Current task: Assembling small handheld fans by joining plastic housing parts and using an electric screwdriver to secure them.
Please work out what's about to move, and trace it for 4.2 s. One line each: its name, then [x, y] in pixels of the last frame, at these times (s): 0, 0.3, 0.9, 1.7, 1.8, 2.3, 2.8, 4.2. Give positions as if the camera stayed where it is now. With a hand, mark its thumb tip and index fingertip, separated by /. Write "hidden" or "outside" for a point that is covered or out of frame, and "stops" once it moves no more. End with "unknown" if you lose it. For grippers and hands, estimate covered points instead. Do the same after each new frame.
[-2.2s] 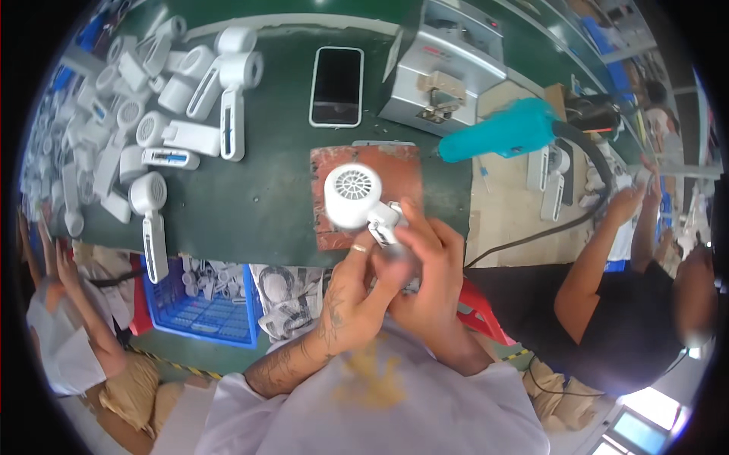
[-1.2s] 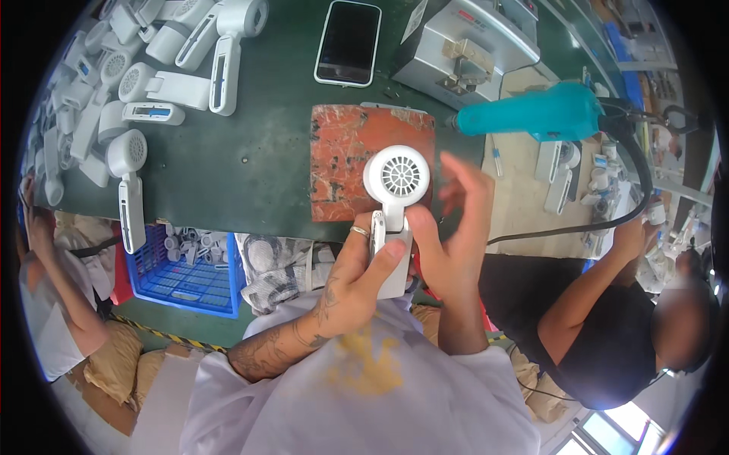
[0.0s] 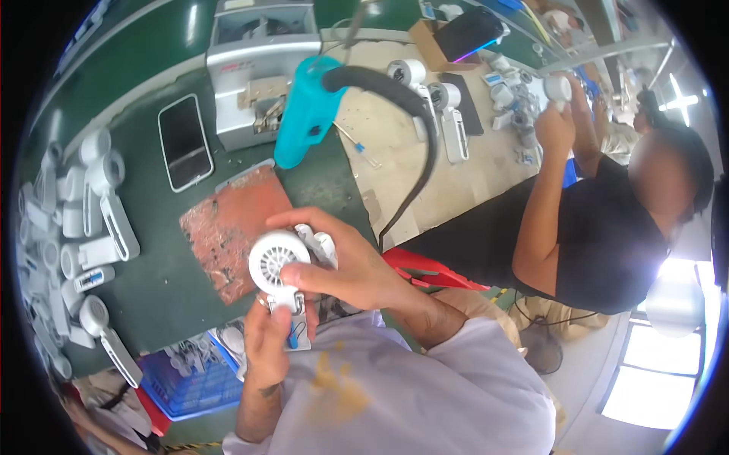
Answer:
white handheld fan: [285, 290] [289, 273] [288, 267] [289, 268] [288, 268] [286, 261] [292, 275] [283, 282]
white fan handle cover: [322, 249] [339, 234] [337, 229] [333, 233] [332, 231] [336, 238] [330, 247] [319, 242]
left hand: [281, 307]/[302, 287] [301, 301]/[300, 281] [302, 289]/[301, 277] [304, 292]/[302, 270] [305, 291]/[307, 269] [286, 276]/[303, 250] [314, 299]/[314, 272] [307, 296]/[308, 280]
right hand: [288, 281]/[274, 223] [301, 261]/[284, 197] [301, 248]/[287, 195] [289, 257]/[278, 201] [289, 255]/[279, 202] [303, 256]/[302, 203] [289, 254]/[275, 197] [280, 270]/[263, 216]

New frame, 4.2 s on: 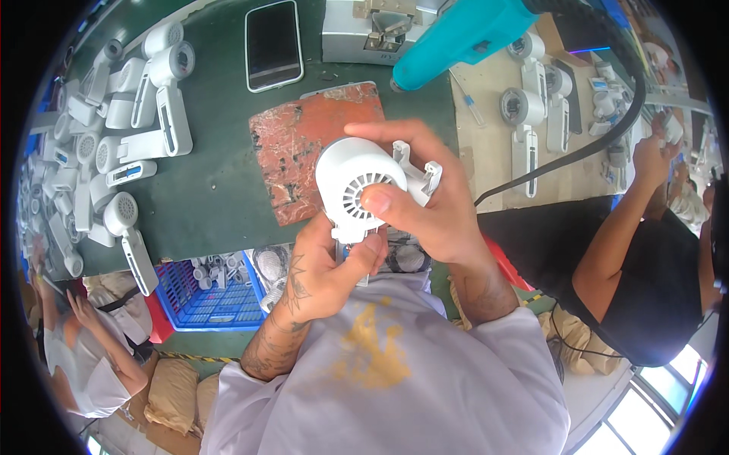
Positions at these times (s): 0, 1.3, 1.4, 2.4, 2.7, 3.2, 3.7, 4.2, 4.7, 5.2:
white handheld fan: [357, 214] [312, 193] [313, 195] [339, 184] [341, 183] [327, 193] [301, 191] [315, 175] [316, 178] [346, 205]
white fan handle cover: [418, 177] [395, 265] [396, 266] [420, 211] [378, 221] [365, 227] [341, 236] [358, 210] [420, 185] [446, 233]
left hand: [375, 237]/[380, 219] [317, 212]/[344, 175] [317, 213]/[343, 175] [332, 191]/[372, 166] [320, 191]/[380, 166] [355, 210]/[363, 173] [309, 211]/[327, 168] [349, 201]/[337, 152] [271, 190]/[344, 154] [336, 224]/[370, 175]
right hand: [366, 196]/[356, 132] [363, 246]/[362, 206] [363, 246]/[362, 205] [398, 227]/[426, 149] [365, 233]/[376, 176] [356, 233]/[359, 183] [354, 269]/[376, 222] [358, 250]/[375, 205] [425, 235]/[420, 172] [383, 243]/[400, 197]

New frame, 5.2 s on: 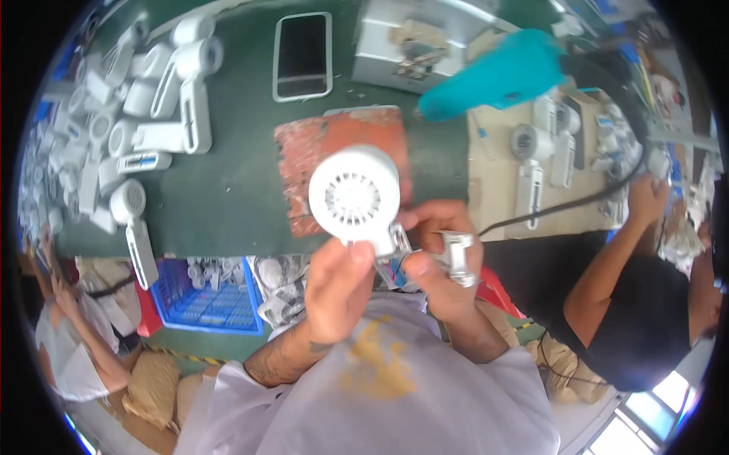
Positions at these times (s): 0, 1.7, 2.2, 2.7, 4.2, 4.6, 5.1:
white handheld fan: [367, 222] hidden [594, 170] [589, 158] [611, 195] stops
white handheld fan: [531, 168] [531, 168] [531, 168] [531, 168] [532, 166] [532, 166] [546, 173]
white fan handle cover: hidden [642, 237] [642, 237] [642, 237] [580, 221] [573, 209] [590, 204]
teal electric screwdriver: [496, 76] [496, 76] [496, 76] [496, 76] [572, 248] [572, 234] [619, 226]
left hand: [358, 240]/[392, 195] [403, 198]/[407, 174] [381, 198]/[385, 175] unknown

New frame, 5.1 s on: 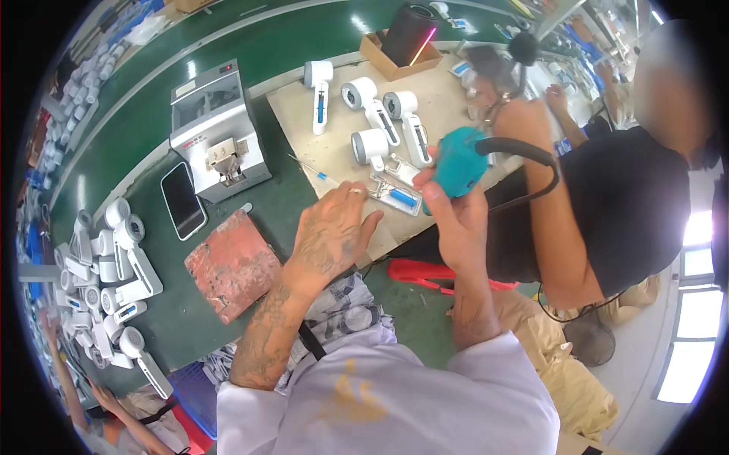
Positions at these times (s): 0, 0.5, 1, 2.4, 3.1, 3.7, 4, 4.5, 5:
white handheld fan: [382, 173] [382, 173] [383, 160] [255, 313] [241, 329] [240, 301] [243, 297] [242, 302] [243, 303]
white fan handle cover: [403, 172] [403, 172] [397, 188] [295, 346] [260, 289] [272, 308] [269, 307] [259, 304] [255, 266]
teal electric screwdriver: [458, 165] [232, 174] stops
left hand: [373, 214]/[366, 184] [276, 250]/[255, 218] [391, 283]/[380, 244] [266, 336]/[254, 312] [258, 351]/[250, 330] [241, 325]/[233, 306] [261, 322]/[249, 306] [261, 320]/[257, 316] [249, 314]/[265, 308]
right hand: [427, 187]/[432, 156] [447, 188]/[435, 181] [393, 166]/[409, 142] [306, 334]/[287, 306] [262, 306]/[238, 264] [264, 297]/[266, 237] [249, 272]/[259, 225] [248, 295]/[234, 246] [240, 286]/[230, 245]

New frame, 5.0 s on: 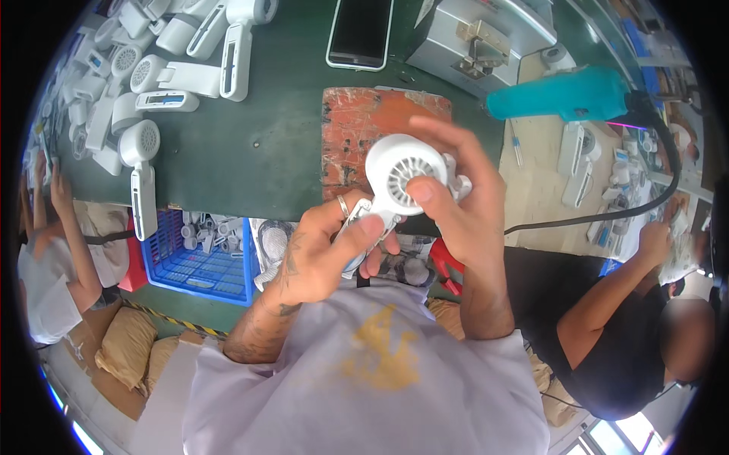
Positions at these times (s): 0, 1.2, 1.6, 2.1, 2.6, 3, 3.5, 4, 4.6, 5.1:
white handheld fan: [390, 205] [383, 177] [363, 182] [334, 163] [369, 121] [416, 134] [452, 128] stops
white fan handle cover: [456, 182] [405, 213] [393, 228] [359, 217] [364, 156] [393, 156] [431, 127] stops
teal electric screwdriver: [560, 97] [560, 97] [560, 97] [560, 97] [560, 97] [575, 147] [639, 140] [592, 28] [602, 75] [586, 69]
left hand: [376, 218]/[393, 221] [374, 194]/[399, 170] [388, 206]/[399, 173] [324, 178]/[356, 145] [370, 165]/[358, 125] [399, 158]/[402, 127] [441, 145]/[453, 107] [438, 152]/[451, 108] [436, 150]/[450, 107] [439, 152]/[436, 113]
right hand: [403, 183]/[419, 125] [379, 210]/[413, 178] [374, 242]/[412, 206] [365, 254]/[386, 245] [484, 136]/[558, 105] [549, 136]/[543, 104] [669, 174]/[608, 86] outside/[525, 6] [580, 59]/[525, 46] [556, 55]/[509, 64]

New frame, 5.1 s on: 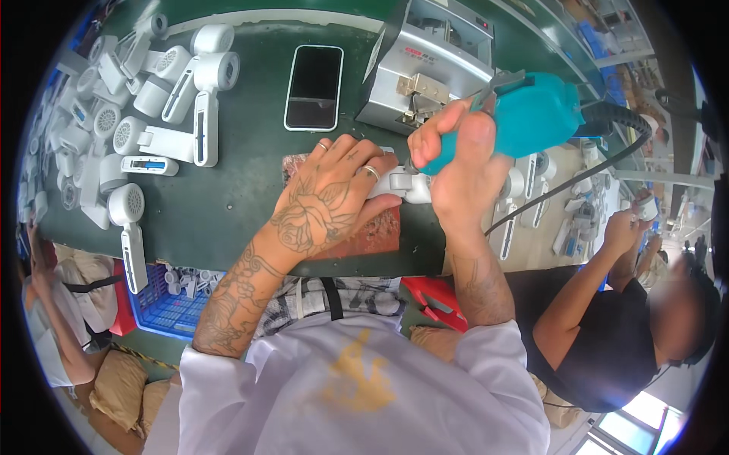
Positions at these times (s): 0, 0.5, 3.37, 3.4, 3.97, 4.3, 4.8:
white handheld fan: [508, 196] [508, 196] [512, 179] [514, 183] [420, 195] [401, 187] [397, 181]
teal electric screwdriver: [507, 123] [530, 75] [541, 319] [541, 317] [560, 241] [549, 87] [523, 94]
left hand: [391, 204]/[385, 168] [383, 191]/[390, 160] [502, 214]/[492, 201] [500, 210]/[491, 197] [388, 199]/[390, 178] [389, 198]/[390, 165] [391, 195]/[387, 160]
right hand: [478, 114]/[442, 121] [515, 50]/[471, 53] [520, 332]/[511, 277] [521, 332]/[511, 276] [563, 262]/[500, 184] [543, 69]/[481, 51] [496, 67]/[454, 75]

